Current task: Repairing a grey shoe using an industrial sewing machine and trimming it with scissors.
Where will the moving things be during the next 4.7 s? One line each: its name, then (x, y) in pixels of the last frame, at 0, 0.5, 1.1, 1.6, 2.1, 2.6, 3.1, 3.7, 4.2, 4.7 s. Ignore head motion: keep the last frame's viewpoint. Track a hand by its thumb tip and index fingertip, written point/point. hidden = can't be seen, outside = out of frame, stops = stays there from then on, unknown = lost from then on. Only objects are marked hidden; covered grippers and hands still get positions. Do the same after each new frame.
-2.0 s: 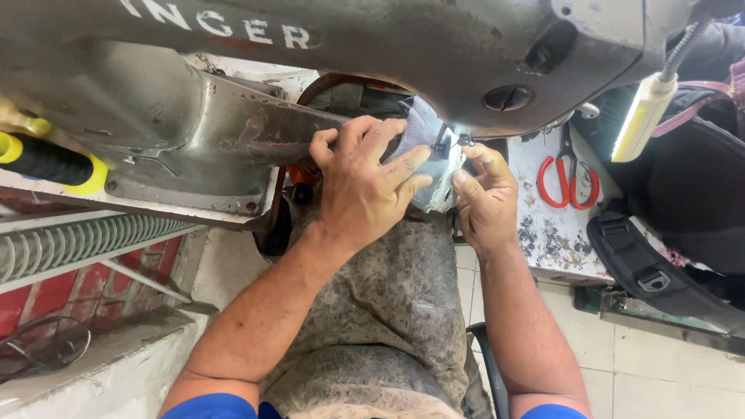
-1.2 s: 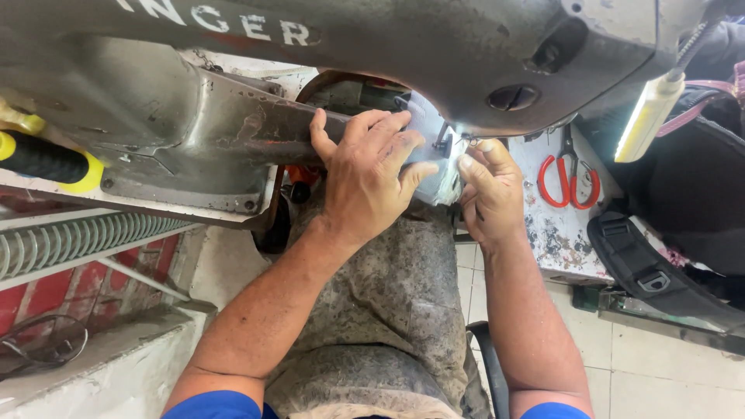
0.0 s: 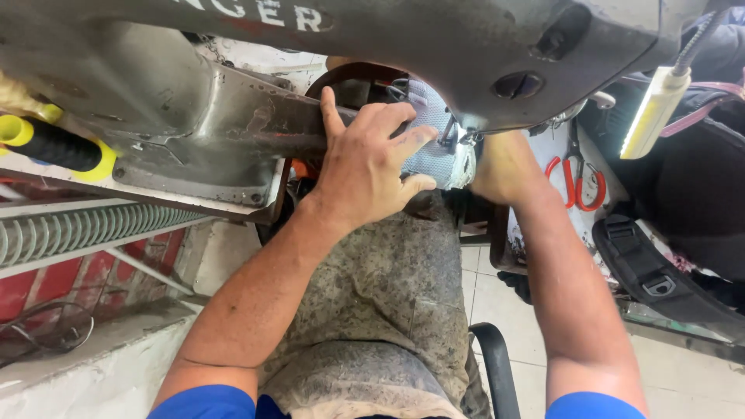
left hand: (430, 184)/(430, 133) (434, 180)/(429, 134) (455, 185)/(429, 135) (444, 179)/(445, 178) (438, 175)/(447, 173) (450, 172)/(433, 161) (438, 164)/(431, 168) (443, 157)/(430, 141) (443, 154)/(430, 133) (447, 169)/(433, 131)
right hand: (456, 185)/(471, 127) (450, 198)/(450, 139) (467, 193)/(484, 167) (463, 203)/(462, 168) (463, 197)/(464, 162) (463, 185)/(468, 151) (460, 193)/(474, 155) (460, 189)/(475, 147) (462, 184)/(473, 144) (467, 169)/(471, 137)

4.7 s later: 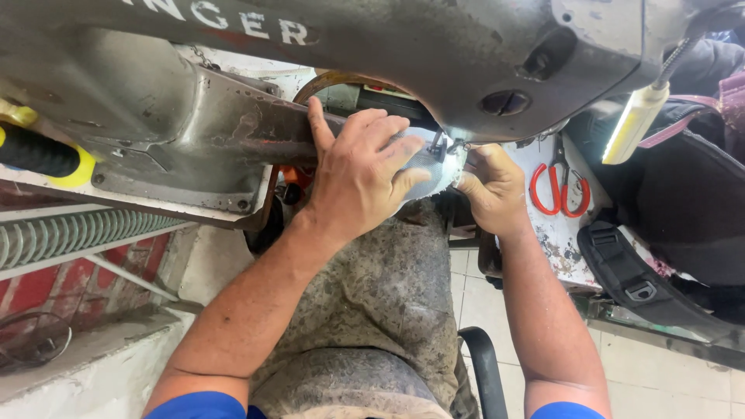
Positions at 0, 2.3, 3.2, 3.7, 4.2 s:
left hand: (436, 179)/(422, 142) (116, 69)/(65, 41) (418, 171)/(414, 145) (408, 173)/(410, 147) (399, 191)/(393, 167)
right hand: (455, 178)/(459, 147) (450, 190)/(447, 121) (461, 159)/(460, 144) (461, 166)/(467, 148) (453, 171)/(461, 159)

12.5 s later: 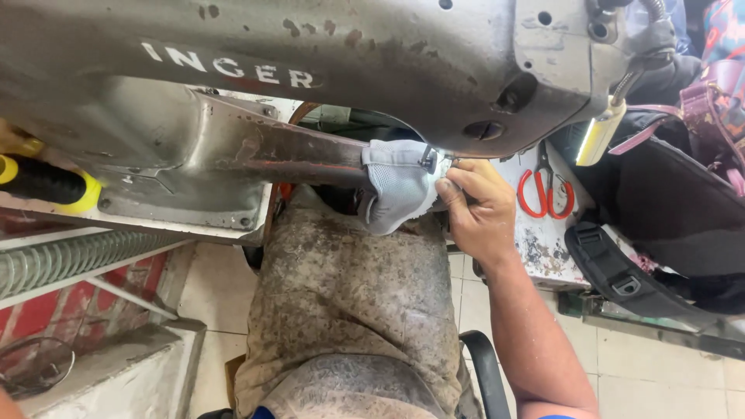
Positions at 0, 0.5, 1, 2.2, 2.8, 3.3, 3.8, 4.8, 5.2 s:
right hand: (439, 177)/(443, 182) (440, 178)/(441, 185) (444, 174)/(456, 145) (426, 190)/(447, 148) (442, 168)/(449, 168) (441, 171)/(445, 193) (440, 172)/(442, 193) (438, 182)/(450, 200) (437, 184)/(450, 198)

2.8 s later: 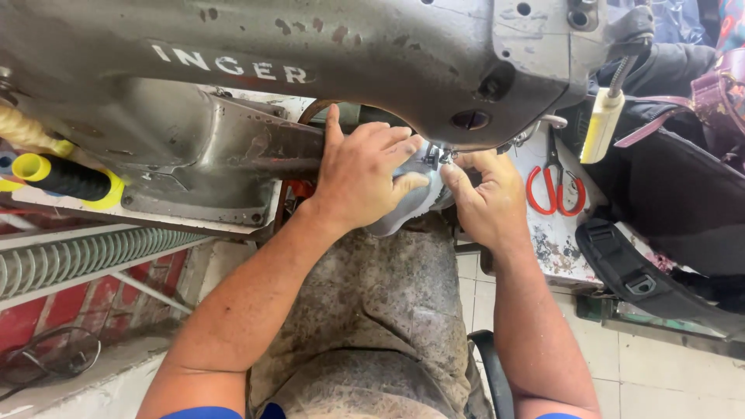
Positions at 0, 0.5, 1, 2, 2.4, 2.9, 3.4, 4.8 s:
grey mesh shoe: (416, 190) (411, 188) (415, 186) (424, 177) stops
right hand: (447, 165)/(455, 165) (446, 168)/(451, 190) (445, 168)/(448, 190) (443, 179)/(455, 196) (442, 181)/(456, 195) (441, 189)/(456, 200) (449, 176)/(451, 195) (444, 173)/(448, 179)

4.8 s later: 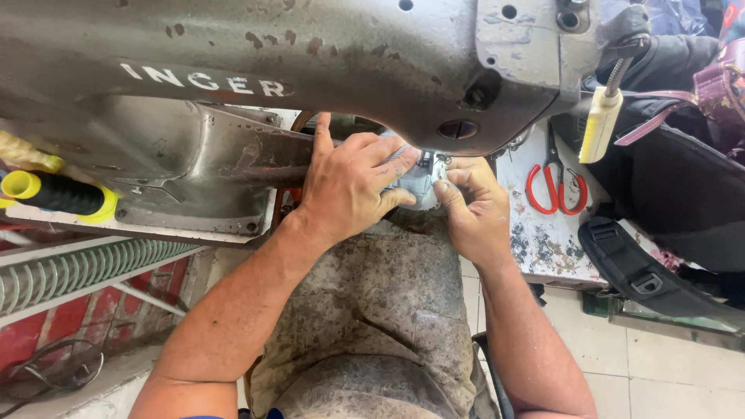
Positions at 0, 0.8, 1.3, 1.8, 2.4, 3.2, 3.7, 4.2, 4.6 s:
right hand: (439, 179)/(444, 184) (437, 188)/(445, 190) (435, 194)/(443, 193) (455, 168)/(444, 178) (440, 167)/(438, 163) (444, 172)/(448, 171) (440, 176)/(443, 171) (438, 183)/(441, 178) (437, 185)/(440, 179)

